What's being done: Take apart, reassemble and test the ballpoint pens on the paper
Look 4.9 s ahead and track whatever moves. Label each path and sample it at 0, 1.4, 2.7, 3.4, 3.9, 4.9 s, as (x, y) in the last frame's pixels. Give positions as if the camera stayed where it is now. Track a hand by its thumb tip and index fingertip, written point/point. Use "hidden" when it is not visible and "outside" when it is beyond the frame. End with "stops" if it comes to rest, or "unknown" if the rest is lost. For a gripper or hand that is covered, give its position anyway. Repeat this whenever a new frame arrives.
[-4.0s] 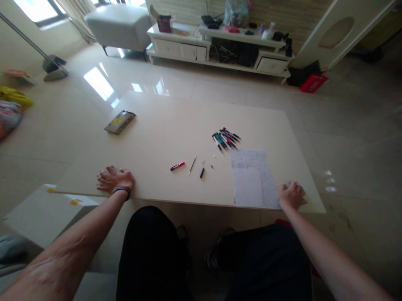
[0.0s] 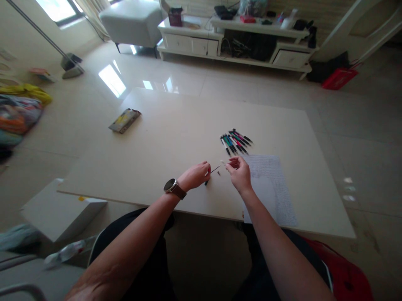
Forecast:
thin pen refill: (214, 170) (217, 171) (240, 168) (236, 165) (230, 160) (230, 160)
left hand: (209, 174)/(210, 174) (210, 176)/(211, 176) (219, 163)/(223, 163) (217, 161)/(218, 162) (214, 160)/(212, 161) (223, 164)/(218, 163)
right hand: (226, 164)/(229, 161) (222, 168)/(223, 164) (242, 162)/(242, 165) (239, 159)/(240, 163) (236, 157)/(236, 159) (237, 156)/(238, 158)

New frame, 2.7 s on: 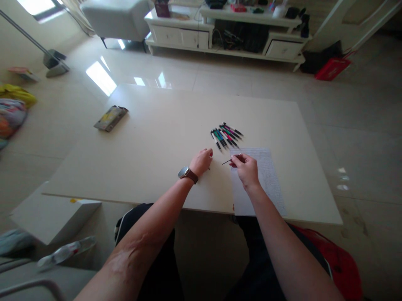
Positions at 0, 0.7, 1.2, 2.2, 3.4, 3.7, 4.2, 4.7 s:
red pen barrel: hidden hidden (191, 152) (196, 154) (199, 158) (199, 158) (199, 158) (196, 158)
thin pen refill: (229, 161) (225, 159) (218, 154) (218, 154) (217, 156) (216, 156) (211, 158) (207, 158)
left hand: (210, 158)/(213, 158) (207, 156)/(209, 157) (202, 155)/(201, 156) (210, 158)/(206, 158) (205, 160)/(204, 156) (206, 161)/(204, 156) (209, 160)/(205, 155) (206, 161)/(202, 155)
right hand: (231, 155)/(231, 158) (227, 153)/(228, 156) (223, 150)/(224, 152) (224, 150)/(226, 152) (221, 151)/(224, 153) (221, 151)/(222, 153) (212, 154)/(214, 155) (208, 153)/(212, 157)

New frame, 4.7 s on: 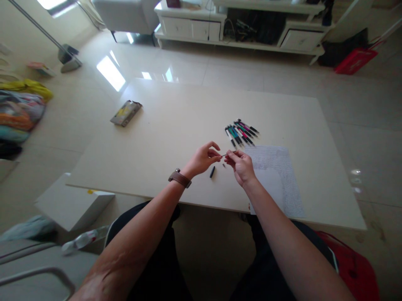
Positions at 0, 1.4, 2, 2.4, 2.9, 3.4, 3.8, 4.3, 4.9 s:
thin pen refill: (225, 156) (226, 155) (225, 156) (224, 153) (219, 149) (218, 152) (222, 152) hidden hidden
black pen grip section: (212, 172) (212, 172) (212, 172) (212, 172) (214, 172) (234, 149) (234, 149) (224, 156) (217, 148)
left hand: (223, 158)/(219, 152) (225, 155)/(221, 151) (226, 159)/(220, 154) (226, 157)/(220, 151) (217, 154)/(212, 148) (216, 156)/(212, 149) (218, 157)/(215, 150) (219, 158)/(218, 153) (212, 151)/(218, 151)
right hand: (227, 151)/(229, 155) (227, 152)/(229, 156) (225, 153)/(226, 158) (223, 155)/(223, 154) (211, 175)/(211, 176) (238, 148)/(243, 146) (237, 149)/(242, 146) (223, 156)/(228, 155) (224, 159)/(225, 162)

